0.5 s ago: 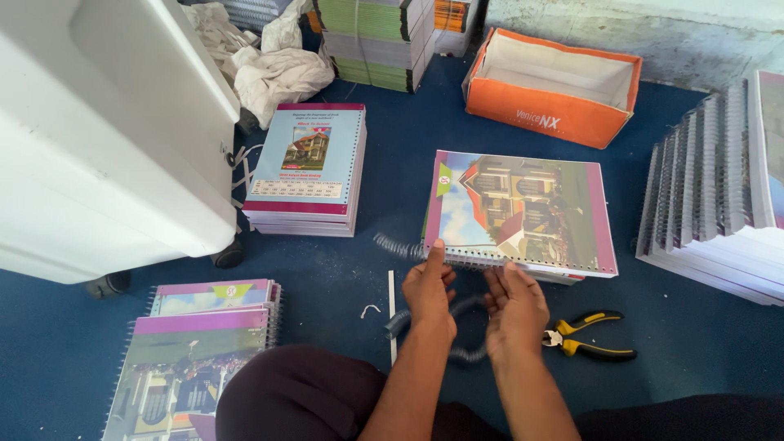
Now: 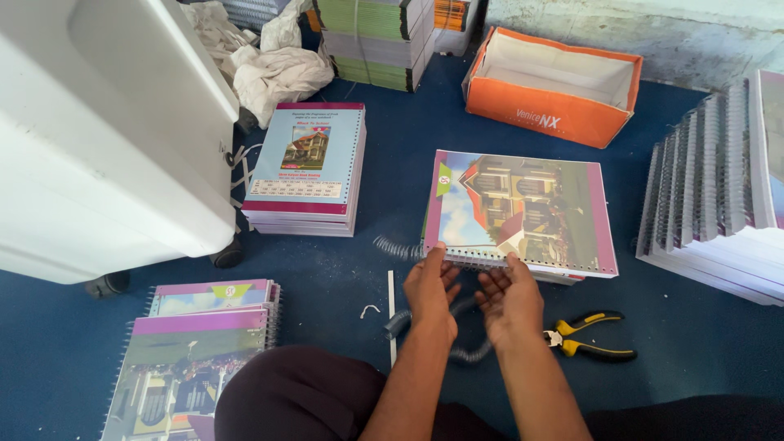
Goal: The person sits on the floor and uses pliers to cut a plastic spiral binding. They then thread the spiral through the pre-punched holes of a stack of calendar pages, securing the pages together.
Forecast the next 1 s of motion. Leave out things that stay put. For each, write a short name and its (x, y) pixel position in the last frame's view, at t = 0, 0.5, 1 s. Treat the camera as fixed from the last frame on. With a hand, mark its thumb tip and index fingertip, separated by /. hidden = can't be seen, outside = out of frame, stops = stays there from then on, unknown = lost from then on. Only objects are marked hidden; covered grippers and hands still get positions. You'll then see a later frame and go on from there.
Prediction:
right hand: (515, 255)/(502, 264) (505, 257)/(493, 253) (499, 249)/(485, 260)

